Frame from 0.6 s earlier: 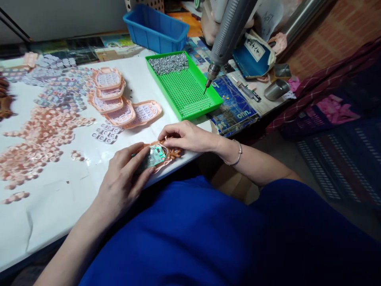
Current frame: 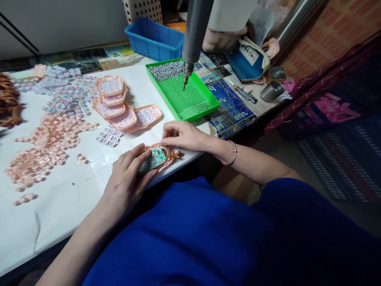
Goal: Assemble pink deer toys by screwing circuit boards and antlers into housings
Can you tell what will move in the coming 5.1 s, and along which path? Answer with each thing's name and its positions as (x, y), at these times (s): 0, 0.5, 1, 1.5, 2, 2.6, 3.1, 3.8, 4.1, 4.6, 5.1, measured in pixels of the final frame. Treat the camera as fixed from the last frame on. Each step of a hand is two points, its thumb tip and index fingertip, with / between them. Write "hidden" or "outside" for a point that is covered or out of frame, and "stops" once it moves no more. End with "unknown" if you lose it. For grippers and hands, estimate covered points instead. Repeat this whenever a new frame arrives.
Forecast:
pink deer toy housing with brown antlers: (156, 158) (156, 158) (116, 144) (99, 78) (108, 79) (67, 99) (133, 148) (137, 152) (148, 157) (157, 158) (158, 160)
pink front shell with keypad: (111, 86) (111, 86) (111, 86) (113, 87) (114, 88) (78, 112) hidden hidden hidden hidden hidden
left hand: (151, 170)/(154, 150) (161, 173)/(153, 151) (127, 158)/(118, 129) (69, 116)/(123, 116) (92, 138)/(138, 141) (13, 114)/(69, 109) (136, 167)/(121, 126) (135, 158)/(131, 142) (143, 164)/(134, 150) (147, 161)/(141, 153) (152, 164)/(139, 158)
right hand: (162, 143)/(166, 142) (161, 145)/(163, 139) (144, 152)/(140, 124) (85, 86)/(94, 54) (92, 85)/(108, 74) (67, 114)/(61, 78) (142, 170)/(112, 128) (147, 171)/(128, 137) (141, 150)/(143, 149) (146, 147)/(144, 148) (146, 156)/(149, 155)

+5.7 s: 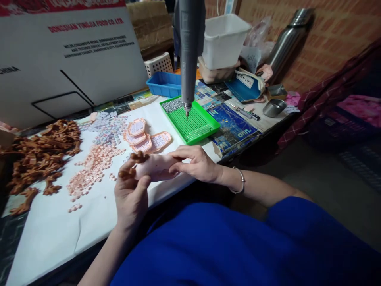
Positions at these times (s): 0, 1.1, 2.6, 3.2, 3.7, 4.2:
pink deer toy housing with brown antlers: (156, 167) (151, 161) (176, 165) stops
gray electric screwdriver: (190, 40) (190, 40) (197, 70) (186, 69) (191, 67) (203, 71)
left hand: (149, 173)/(142, 164) (142, 154)/(146, 145) (180, 150)/(172, 147) (180, 149)/(173, 145) (182, 149)/(174, 146) (179, 152)/(173, 145)
right hand: (163, 172)/(163, 165) (214, 103)/(231, 70) (175, 92)/(178, 89) (155, 117)/(159, 109) (161, 114)/(161, 107) (179, 94)/(184, 91)

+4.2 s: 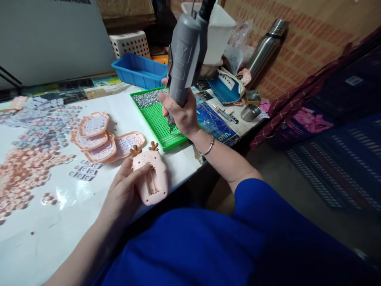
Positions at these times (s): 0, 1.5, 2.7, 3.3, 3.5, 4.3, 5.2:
pink deer toy housing with brown antlers: (151, 176) (152, 181) (139, 166) (138, 168) (131, 164) (143, 164) (140, 170)
gray electric screwdriver: (186, 60) (127, 62) (203, 32) (169, 87) (156, 107) (197, 60) (168, 73)
left hand: (154, 162)/(146, 151) (158, 167)/(151, 155) (146, 164)/(145, 155) (149, 164)/(144, 157) (153, 164)/(141, 146) (151, 162)/(150, 153) (146, 165)/(146, 158)
right hand: (153, 86)/(162, 83) (87, 142)/(104, 123) (157, 71)/(160, 70) (112, 169)/(128, 149) (108, 191)/(145, 171) (163, 84)/(169, 83) (73, 149)/(89, 124)

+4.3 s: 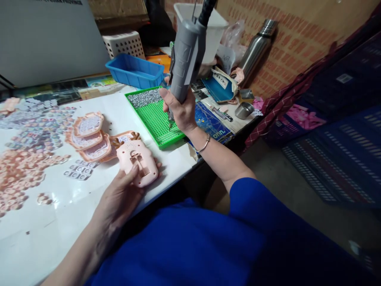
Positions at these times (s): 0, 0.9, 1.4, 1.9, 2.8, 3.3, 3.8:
pink deer toy housing with brown antlers: (138, 162) (135, 168) (125, 176) (115, 184) (62, 223) outside hidden
gray electric screwdriver: (186, 60) (154, 70) (136, 100) (165, 7) hidden hidden hidden
right hand: (153, 83)/(161, 82) (63, 144)/(79, 122) (60, 212)/(122, 187) (153, 127)/(134, 85) (58, 236)/(47, 208) (60, 266)/(29, 258) (83, 214)/(88, 216)

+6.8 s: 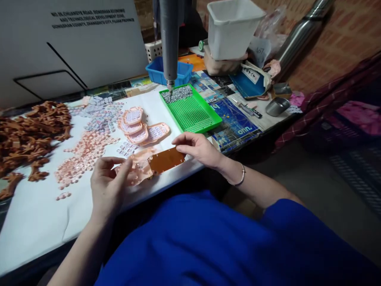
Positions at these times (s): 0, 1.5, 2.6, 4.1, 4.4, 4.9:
pink back housing shell: (138, 168) (140, 160) (159, 172) (156, 171) (163, 171) (162, 166)
green and brown circuit board: (167, 160) (134, 183) hidden (170, 151) (175, 150) (177, 146)
small round wired speaker: hidden hidden (169, 172) (170, 172) (172, 170) (169, 164)
left hand: (135, 161)/(122, 164) (135, 184)/(142, 178) unknown
right hand: (176, 148)/(172, 146) (172, 176)/(172, 177) (170, 172)/(169, 171) (169, 160)/(171, 163) (172, 157)/(179, 160) (172, 155)/(176, 149)

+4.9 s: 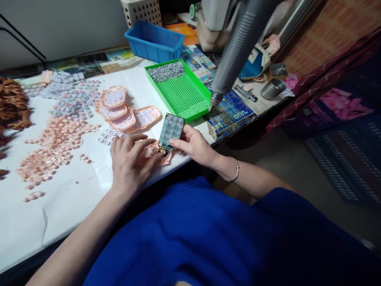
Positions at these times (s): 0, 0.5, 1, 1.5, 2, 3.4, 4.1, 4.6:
green and brown circuit board: (171, 132) (170, 143) (162, 139) (169, 146) (159, 139) (151, 141) (151, 144) (151, 145)
left hand: (159, 150)/(155, 144) (157, 157)/(157, 159) (156, 157)/(157, 160) (156, 158)/(157, 160) (158, 157)/(158, 160) (157, 158)/(158, 158) (157, 158)/(160, 156) (153, 163)/(153, 152)
right hand: (166, 142)/(170, 135) (166, 152)/(170, 142) (166, 146)/(166, 140) (170, 147)/(168, 146) (164, 144)/(157, 135) (157, 139)/(145, 130) (154, 143)/(138, 135) (155, 141)/(145, 138)

